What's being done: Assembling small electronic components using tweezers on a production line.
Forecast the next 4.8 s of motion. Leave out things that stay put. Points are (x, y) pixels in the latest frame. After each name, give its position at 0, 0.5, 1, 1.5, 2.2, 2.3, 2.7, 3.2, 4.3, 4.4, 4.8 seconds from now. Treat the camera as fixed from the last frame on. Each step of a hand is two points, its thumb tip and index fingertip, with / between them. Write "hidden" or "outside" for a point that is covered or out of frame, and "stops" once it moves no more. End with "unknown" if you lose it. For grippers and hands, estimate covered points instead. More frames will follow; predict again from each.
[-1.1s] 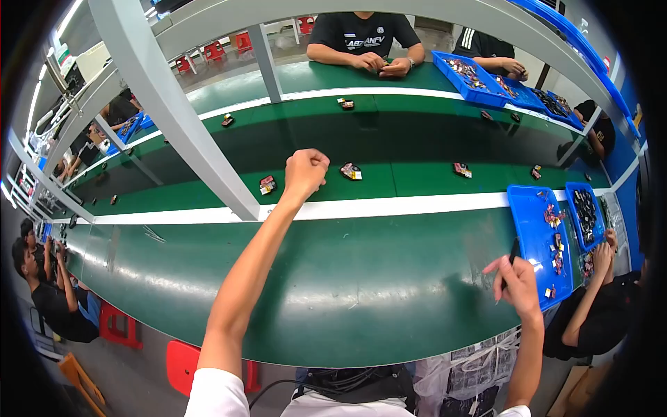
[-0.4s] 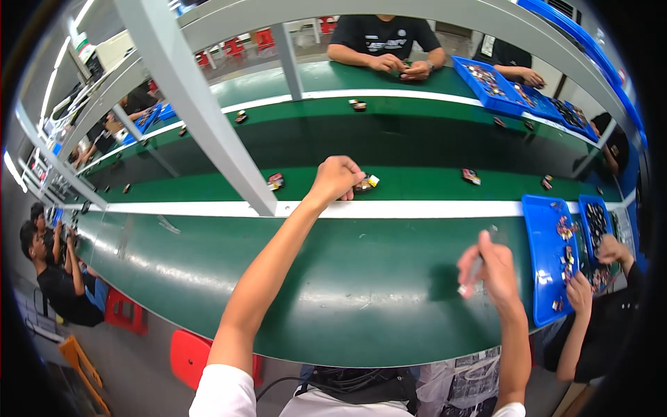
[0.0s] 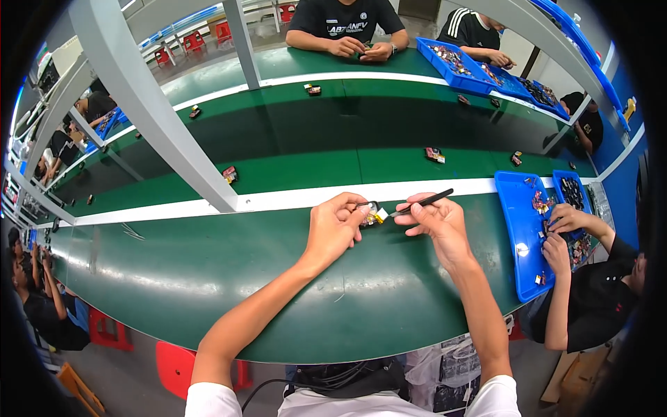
black tweezers: (422, 202) (410, 230) (413, 226) (414, 224) (419, 227) (419, 229) (419, 233) (424, 230) hidden hidden (415, 246)
small black electronic module with battery: (372, 215) (380, 225) (384, 225) (386, 225) (389, 229) (389, 229) (391, 230) (395, 230) (353, 225) (351, 225) (376, 230)
left hand: (365, 210)/(365, 207) (372, 218)/(373, 214) (378, 219)/(378, 216) (381, 220)/(381, 215) (381, 220)/(384, 218) (381, 220)/(385, 219) (382, 219)/(387, 217) (388, 219)/(392, 219) (373, 219)/(372, 213) (373, 219)/(371, 213) (380, 222)/(377, 217)
right hand: (414, 203)/(408, 201) (396, 235)/(398, 226) (399, 230)/(404, 224) (402, 227)/(404, 223) (402, 232)/(407, 225) (401, 233)/(406, 228) (402, 235)/(408, 231) (408, 234)/(414, 227) (391, 240)/(394, 241) (391, 240)/(392, 242) (395, 241)/(400, 239)

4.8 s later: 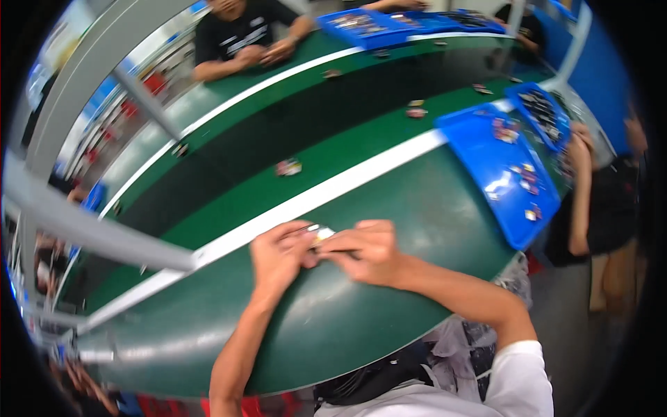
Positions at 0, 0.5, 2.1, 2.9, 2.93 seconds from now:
black tweezers: (339, 251) (314, 238) (323, 216) (316, 240) (317, 240)
small black electronic module with battery: (317, 237) (191, 197) (177, 215) stops
small black electronic module with battery: (288, 167) (288, 167) (278, 240) stops
left hand: (300, 237)/(299, 231) (185, 197)/(182, 198) (267, 236)/(266, 233) (276, 239)/(276, 234) (277, 239)/(276, 235)
right hand: (317, 254)/(317, 252) (301, 246)/(305, 241) (310, 225)/(316, 216) (306, 249)/(311, 237) (306, 249)/(310, 236)

